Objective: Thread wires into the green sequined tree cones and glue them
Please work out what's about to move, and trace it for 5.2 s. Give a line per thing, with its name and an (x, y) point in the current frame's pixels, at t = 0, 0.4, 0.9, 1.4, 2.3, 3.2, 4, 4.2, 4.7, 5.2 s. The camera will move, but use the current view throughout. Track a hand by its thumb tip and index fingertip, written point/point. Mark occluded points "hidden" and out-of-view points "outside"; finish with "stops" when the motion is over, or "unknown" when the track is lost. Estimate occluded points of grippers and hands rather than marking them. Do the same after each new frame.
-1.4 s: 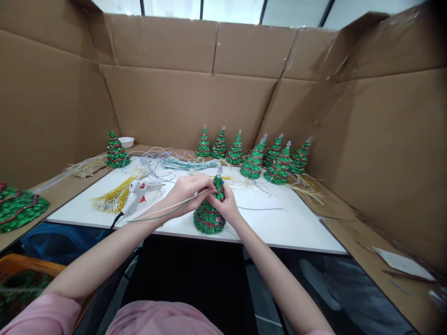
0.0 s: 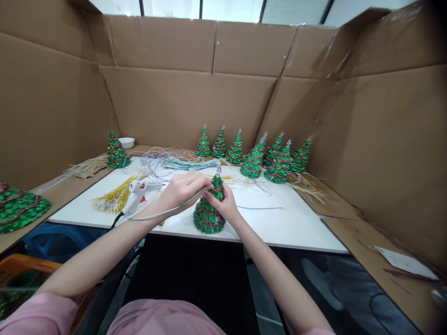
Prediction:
green sequined tree cone: (210, 210) (209, 210) (209, 210) (209, 209) (217, 188) (219, 190) stops
bunch of thin green and white wires: (171, 209) (172, 210) (171, 209) (162, 205) (201, 160) (229, 157) (222, 152) (225, 154) (203, 222) (204, 228)
left hand: (210, 187)/(208, 189) (213, 189)/(211, 189) (212, 187)/(209, 191) (215, 180)/(211, 184) (227, 150)/(224, 154) (229, 161)/(228, 162) (230, 164)/(227, 159) (230, 147)/(224, 148) (229, 158)/(224, 159) (225, 156)/(221, 158)
right hand: (204, 192)/(208, 190) (205, 194)/(208, 188) (205, 193)/(208, 188) (204, 188)/(207, 185) (215, 164)/(214, 166) (220, 164)/(217, 166) (218, 165)/(215, 168) stops

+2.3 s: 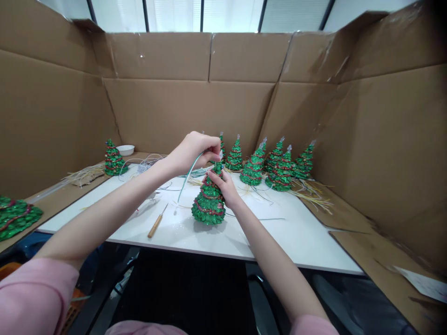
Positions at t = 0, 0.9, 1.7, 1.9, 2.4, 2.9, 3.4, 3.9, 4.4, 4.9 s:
bunch of thin green and white wires: (191, 168) (221, 164) (213, 159) (216, 161) (192, 236) (193, 243) stops
left hand: (218, 157)/(215, 161) (221, 169)/(221, 170) (222, 172)/(220, 166) (220, 155)/(214, 155) (221, 166)/(217, 167) (217, 163)/(214, 166) (215, 169)/(213, 172) (212, 167)/(213, 173) (211, 165)/(211, 170) (205, 164)/(208, 173)

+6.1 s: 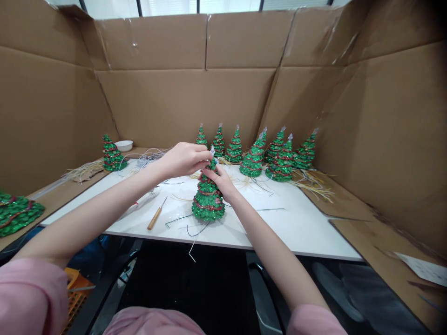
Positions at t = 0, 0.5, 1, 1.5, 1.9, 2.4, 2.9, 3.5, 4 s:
green sequined tree cone: (209, 195) (210, 191) (209, 196) (210, 198) (211, 201) (211, 195) (206, 193) (217, 203) (216, 203)
bunch of thin green and white wires: (193, 236) (195, 235) (202, 242) (208, 244) (211, 249) (220, 239) (216, 232) (246, 217) (249, 204)
left hand: (208, 162)/(207, 163) (204, 165)/(201, 165) (215, 152)/(217, 143) (213, 165)/(213, 166) (214, 166)/(211, 167) (210, 163)/(206, 162) (194, 162)/(189, 163) (190, 186)/(186, 188) (186, 193)/(183, 196)
right hand: (201, 169)/(203, 169) (209, 162)/(208, 167) (206, 166)/(203, 171) (205, 170)/(202, 176) (206, 173)/(201, 178) (231, 171)/(230, 174) (219, 260)/(216, 252) (236, 228)/(238, 219) (240, 219)/(238, 215)

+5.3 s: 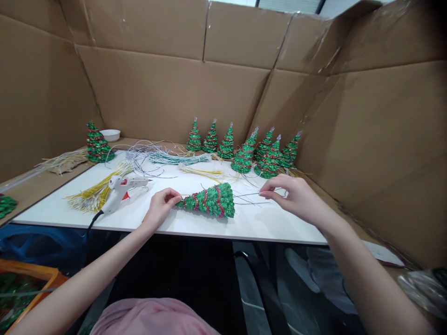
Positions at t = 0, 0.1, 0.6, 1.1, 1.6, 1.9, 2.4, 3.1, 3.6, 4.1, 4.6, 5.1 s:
bunch of thin green and white wires: (250, 195) (249, 195) (245, 193) (238, 191) (233, 188) (232, 187) (230, 185) stops
left hand: (181, 198)/(179, 200) (181, 198)/(179, 200) (181, 197)/(180, 200) (177, 196)/(177, 199) (175, 196)/(177, 192) (173, 197)/(176, 193) (171, 195)/(176, 189) (172, 191)/(174, 188) (176, 195)/(175, 195) (176, 198)/(177, 193) (173, 199)/(180, 195) (141, 196)/(145, 196)
right hand: (257, 191)/(261, 198) (259, 189)/(259, 193) (266, 180)/(263, 185) (239, 181)/(231, 184) (226, 185)/(212, 186) (224, 184)/(213, 186) (222, 183)/(214, 189) stops

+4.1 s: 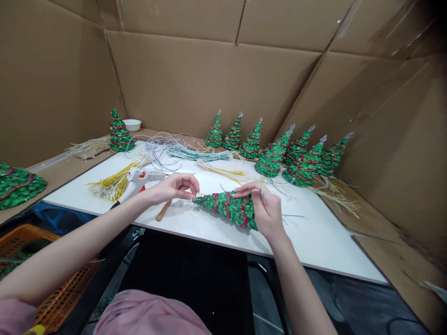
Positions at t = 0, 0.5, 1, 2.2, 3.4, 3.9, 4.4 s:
green sequined tree cone: (229, 207) (228, 206) (227, 206) (223, 202) (233, 192) stops
bunch of thin green and white wires: (262, 191) (262, 191) (261, 193) (276, 223) (264, 205) stops
white hot glue gun: (139, 178) (139, 178) (139, 178) (151, 188) (163, 199) stops
left hand: (195, 198)/(196, 192) (191, 199)/(199, 195) (159, 192)/(163, 193) (153, 196)/(142, 195) (163, 201)/(159, 196) stops
right hand: (253, 187)/(240, 193) (252, 187)/(240, 194) (252, 187)/(239, 193) (241, 198)/(229, 201) (289, 195)/(263, 199) (292, 182)/(273, 191) (258, 191)/(258, 204)

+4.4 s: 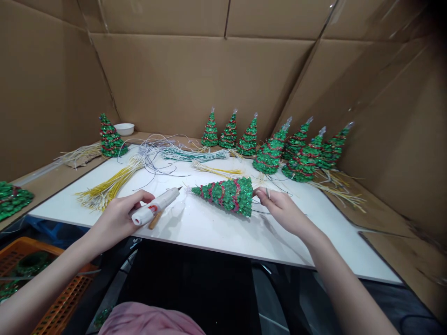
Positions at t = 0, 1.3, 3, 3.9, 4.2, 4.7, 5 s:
green sequined tree cone: (228, 195) (230, 196) (226, 207) (226, 211) stops
bunch of thin green and white wires: (262, 205) (282, 192) (270, 226) (269, 259) (270, 254) (270, 241) (268, 241)
white hot glue gun: (154, 207) (153, 194) hidden (176, 177) (175, 179) (172, 183) (171, 183)
left hand: (154, 209)/(153, 204) (161, 201)/(156, 199) unknown
right hand: (255, 191)/(256, 204) (269, 180)/(263, 190) (228, 228)/(230, 214) (236, 233)/(254, 207) (237, 232)/(252, 217) (243, 228)/(247, 225) (239, 232)/(251, 244)

